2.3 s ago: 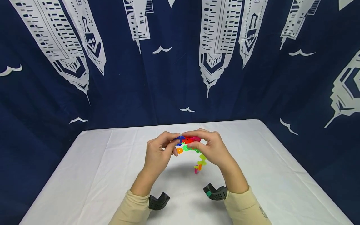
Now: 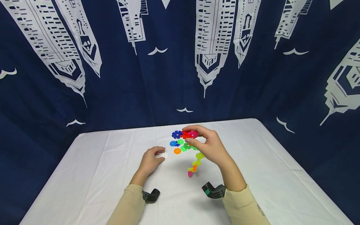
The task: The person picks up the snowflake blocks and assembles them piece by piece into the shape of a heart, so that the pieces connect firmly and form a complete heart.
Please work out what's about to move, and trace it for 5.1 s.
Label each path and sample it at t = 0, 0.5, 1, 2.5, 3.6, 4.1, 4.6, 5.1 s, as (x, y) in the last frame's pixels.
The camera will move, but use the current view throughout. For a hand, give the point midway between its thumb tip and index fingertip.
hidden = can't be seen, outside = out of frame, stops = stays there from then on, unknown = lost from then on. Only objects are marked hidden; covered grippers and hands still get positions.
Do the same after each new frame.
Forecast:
white snowflake block: (164, 154) (162, 157) (161, 147) (168, 137) (171, 140) (171, 141) (171, 141) (172, 137)
left hand: (168, 154) (170, 157) (168, 148) (179, 136) (180, 140) (180, 142) (181, 141) (179, 138)

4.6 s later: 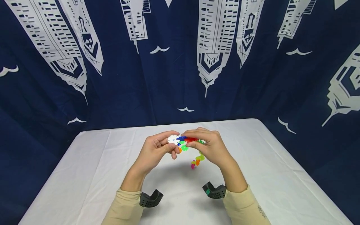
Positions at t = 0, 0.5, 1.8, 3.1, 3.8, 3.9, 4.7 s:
white snowflake block: (173, 140) (174, 137) (176, 135) stops
orange snowflake block: (179, 151) (179, 151) (179, 151) (173, 160) (169, 147) (168, 144) (165, 138)
left hand: (182, 140) (181, 137) (182, 150) (182, 160) (174, 146) (172, 141) (177, 137)

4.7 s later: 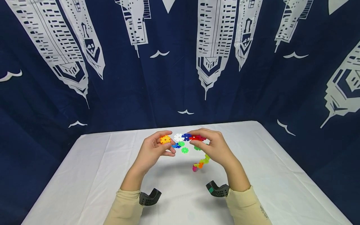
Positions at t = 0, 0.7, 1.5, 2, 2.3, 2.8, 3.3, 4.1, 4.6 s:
white snowflake block: (178, 137) (178, 140) (181, 141) (183, 142) (183, 142) (183, 142) (183, 140) (188, 137) (188, 137)
orange snowflake block: (165, 139) (168, 140) (172, 141) (175, 142) (175, 142) (175, 141) (175, 139) (181, 136) (180, 136)
left hand: (176, 139) (180, 140) (184, 141) (184, 142) (184, 143) (185, 142) (184, 139) (179, 141) (185, 143)

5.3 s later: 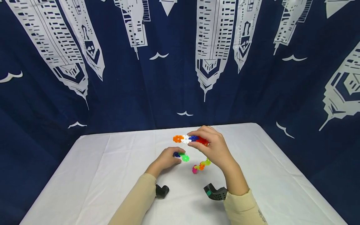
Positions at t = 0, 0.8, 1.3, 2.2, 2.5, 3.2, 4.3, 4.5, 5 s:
light blue snowflake block: (175, 154) (170, 161) (165, 161) (163, 141) (165, 139) (169, 142) (171, 143) stops
light green snowflake block: (181, 154) (177, 160) stops
dark blue snowflake block: (177, 155) (176, 164) stops
left hand: (187, 157) (178, 159) (169, 157) (169, 140) (172, 139) (176, 141) (180, 143) stops

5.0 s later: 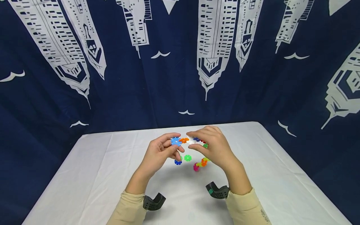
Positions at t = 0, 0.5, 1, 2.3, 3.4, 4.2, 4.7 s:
multicolored snowflake block chain: (204, 142) (203, 146) (203, 154) (203, 147) stops
white snowflake block: (191, 140) (192, 141) hidden (198, 143) stops
orange snowflake block: (184, 140) (184, 139) (185, 140) (190, 140) stops
light blue snowflake block: (176, 141) (176, 141) (178, 142) (182, 142) stops
light green snowflake block: (179, 158) (179, 158) (179, 158) (179, 158) (178, 161) (175, 163) (173, 163)
left hand: (184, 141) (183, 140) (185, 141) (182, 143) (184, 162) (181, 163) (180, 164)

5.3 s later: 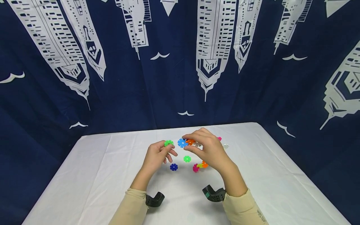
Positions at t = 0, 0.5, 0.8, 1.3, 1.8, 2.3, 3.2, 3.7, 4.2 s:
multicolored snowflake block chain: (201, 147) (201, 148) (201, 148) (201, 148) (202, 148) (200, 153) stops
light green snowflake block: (169, 144) (171, 142) (172, 142) (174, 143) stops
left hand: (177, 147) (178, 144) (179, 141) (181, 143) stops

